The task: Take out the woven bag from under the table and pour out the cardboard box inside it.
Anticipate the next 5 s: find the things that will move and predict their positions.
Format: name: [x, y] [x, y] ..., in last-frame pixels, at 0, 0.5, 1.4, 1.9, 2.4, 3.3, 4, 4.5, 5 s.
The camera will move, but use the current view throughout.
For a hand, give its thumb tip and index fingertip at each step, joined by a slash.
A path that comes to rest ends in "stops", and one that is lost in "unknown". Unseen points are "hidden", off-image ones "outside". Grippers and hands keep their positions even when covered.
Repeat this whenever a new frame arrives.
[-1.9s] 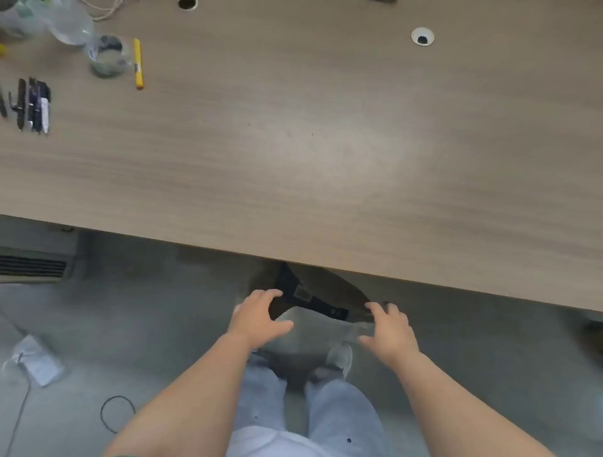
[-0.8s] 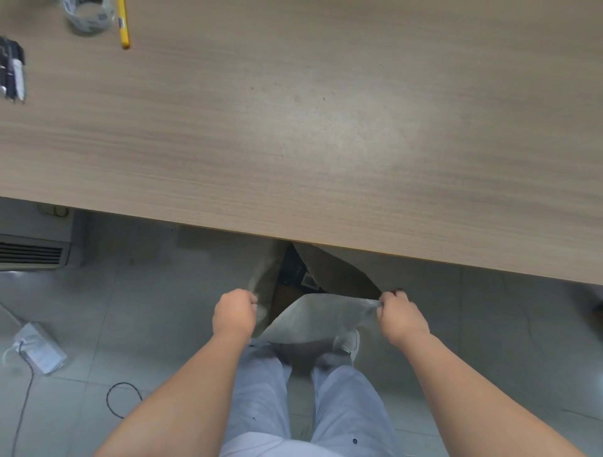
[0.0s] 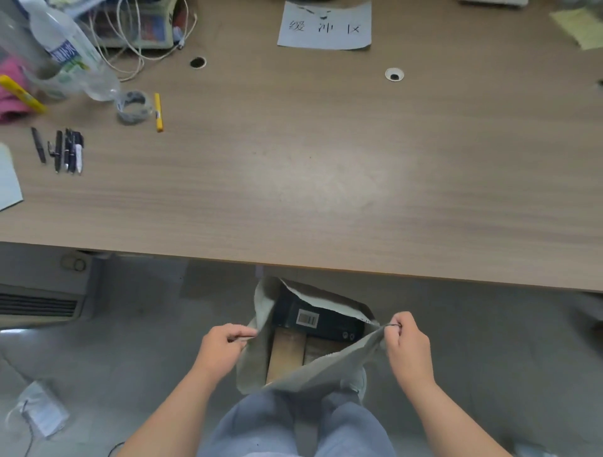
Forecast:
grey-green woven bag: [311, 344] [321, 342] [323, 370] hidden hidden outside outside [341, 72] [346, 78]
dark green box: [318, 318] [326, 324] [329, 292] hidden hidden hidden hidden hidden hidden
left hand: [239, 347]/[257, 334] [234, 311]/[227, 319] [152, 209]/[190, 221] unknown
right hand: [397, 330]/[394, 334] [446, 316]/[436, 310] outside/[562, 288] unknown

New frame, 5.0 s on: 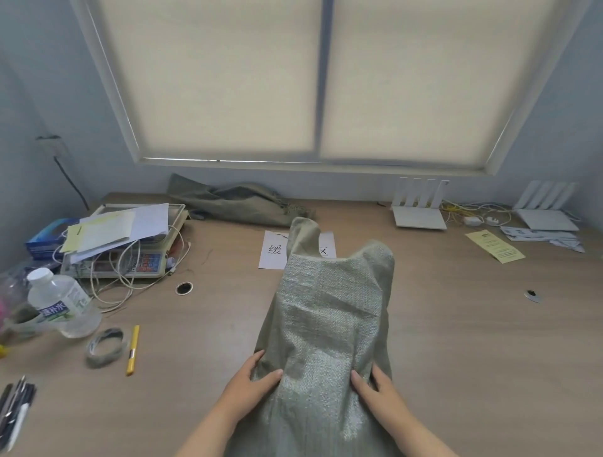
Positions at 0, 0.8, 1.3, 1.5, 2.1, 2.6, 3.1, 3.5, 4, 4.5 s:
grey-green woven bag: [322, 353] [317, 371] [315, 370] [315, 372] [320, 361] [313, 339] [298, 298] [306, 253] [304, 292] [319, 302]
left hand: [289, 373]/[268, 352] [270, 409]/[256, 400] outside/[262, 395] outside/[255, 406] [221, 453]/[230, 436] [208, 345]/[216, 349] [204, 296]/[181, 250] [190, 240]/[177, 234] [199, 183]/[179, 176] [230, 228]/[224, 217]
right hand: [346, 375]/[351, 356] [360, 406]/[361, 394] outside/[380, 379] outside/[372, 398] outside/[388, 448] [408, 378]/[421, 395] [409, 342]/[422, 308] [430, 217]/[435, 221] [423, 167]/[425, 171] [407, 221]/[402, 218]

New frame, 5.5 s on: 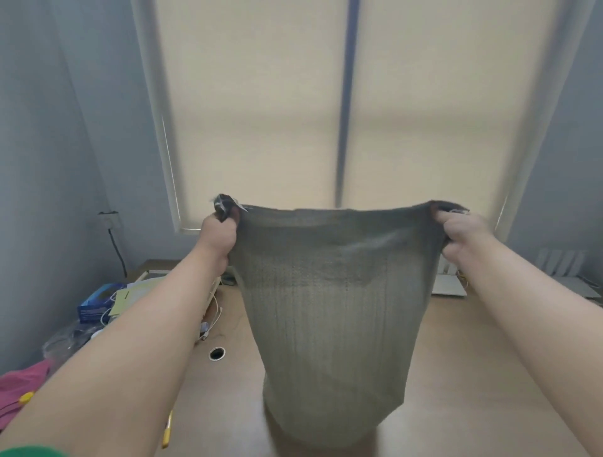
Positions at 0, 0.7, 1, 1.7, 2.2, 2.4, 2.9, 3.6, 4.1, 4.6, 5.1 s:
grey-green woven bag: [334, 316] [347, 311] [344, 277] [335, 277] [336, 288] [340, 269] [335, 247] [341, 241] [340, 217] [335, 227] [331, 197]
left hand: [236, 200]/[244, 213] [250, 181]/[255, 191] [222, 146]/[231, 154] [216, 157]/[222, 163] [257, 220]/[251, 231] [247, 187]/[249, 196] [234, 151]/[238, 162] [237, 199]/[241, 207] [233, 177]/[238, 184] [230, 175]/[230, 183] [220, 130]/[216, 144]
right hand: [425, 203]/[429, 205] [430, 178]/[427, 182] [448, 141]/[442, 147] [431, 152]/[423, 153] [410, 225]/[406, 225] [422, 182]/[420, 186] [421, 183]/[419, 188] [426, 184]/[424, 190] [429, 175]/[427, 180] [425, 173]/[423, 183] [436, 126]/[434, 134]

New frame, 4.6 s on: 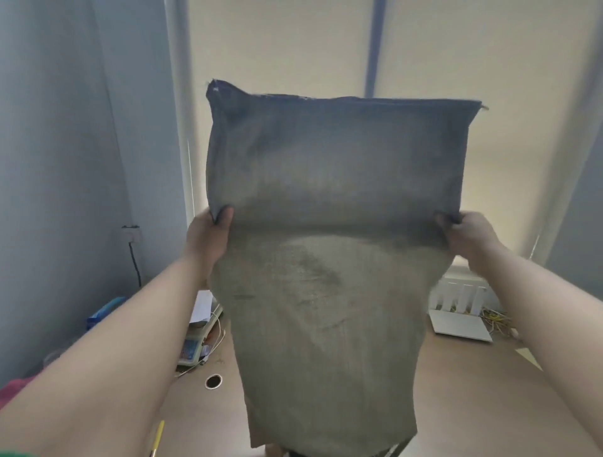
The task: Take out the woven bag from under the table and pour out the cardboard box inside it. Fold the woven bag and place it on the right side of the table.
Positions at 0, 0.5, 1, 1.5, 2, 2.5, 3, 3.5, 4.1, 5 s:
grey-green woven bag: [334, 264] [331, 233] [333, 200] [338, 189] [336, 172] [336, 190] [342, 185] [345, 221] [349, 252] [367, 275]
dark green box: hidden [389, 440] outside stops
plain brown cardboard box: hidden hidden hidden [257, 426] [249, 433] [219, 421] [192, 410] stops
left hand: [229, 204]/[230, 212] [220, 161]/[217, 173] [212, 140]/[212, 153] [212, 124]/[213, 137] [203, 80]/[207, 96] [211, 96]/[216, 112] [217, 119]/[215, 115] [221, 135]/[211, 122] [220, 158]/[177, 132] [208, 173]/[218, 147]
right hand: [436, 212]/[435, 221] [447, 164]/[446, 171] [457, 156]/[451, 163] [472, 130]/[465, 150] [489, 110]/[481, 130] [476, 125]/[476, 143] [474, 132]/[465, 145] [494, 125]/[465, 145] [494, 154]/[483, 164] [546, 136]/[523, 144]

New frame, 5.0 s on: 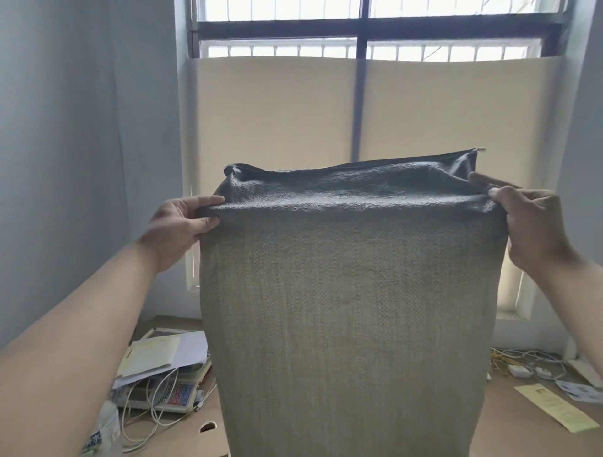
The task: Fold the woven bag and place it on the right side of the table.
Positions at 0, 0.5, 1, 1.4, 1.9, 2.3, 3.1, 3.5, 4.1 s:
grey-green woven bag: [353, 311] [353, 323] [342, 323] [350, 330] [347, 340] [357, 343] [353, 343] [345, 341] [352, 337]
left hand: [216, 224]/[225, 203] [214, 204]/[218, 206] [210, 191]/[208, 197] [230, 262]/[243, 242] [234, 254]/[221, 238] [228, 294]/[249, 251] [228, 301]/[252, 263] [235, 282]/[247, 259] [229, 226]/[232, 222]
right hand: [488, 193]/[473, 199] [492, 192]/[479, 192] [455, 248]/[455, 191] [469, 232]/[475, 221] [467, 248]/[450, 243] [461, 267]/[443, 234] [467, 257]/[457, 238] [468, 255]/[463, 244] [492, 229]/[480, 238]

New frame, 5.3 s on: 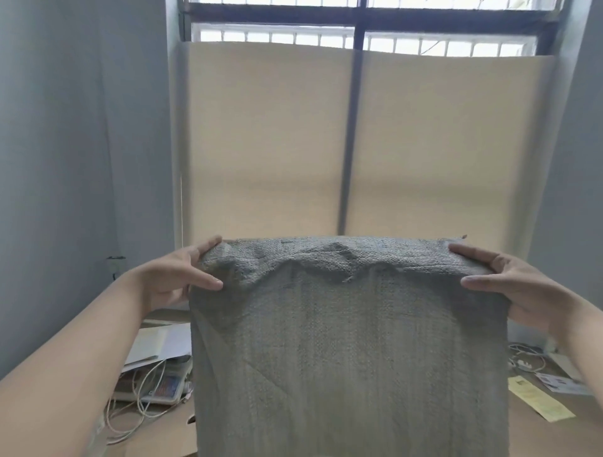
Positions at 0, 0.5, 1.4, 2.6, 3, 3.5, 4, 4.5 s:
grey-green woven bag: [349, 344] [335, 345] [354, 346] [360, 331] [353, 336] [371, 335] [402, 325] [436, 321]
left hand: [223, 293]/[231, 241] [227, 283]/[237, 248] [225, 242]/[217, 231] [236, 289]/[237, 265] [236, 298]/[238, 281] [240, 304]/[251, 273] [259, 277]/[271, 274] [309, 291]/[302, 291]
right hand: [464, 288]/[445, 250] [469, 303]/[448, 272] [462, 281]/[469, 230] [480, 294]/[463, 269] [476, 289]/[465, 276] [490, 312]/[479, 284] [520, 295]/[514, 299] [552, 302]/[537, 299]

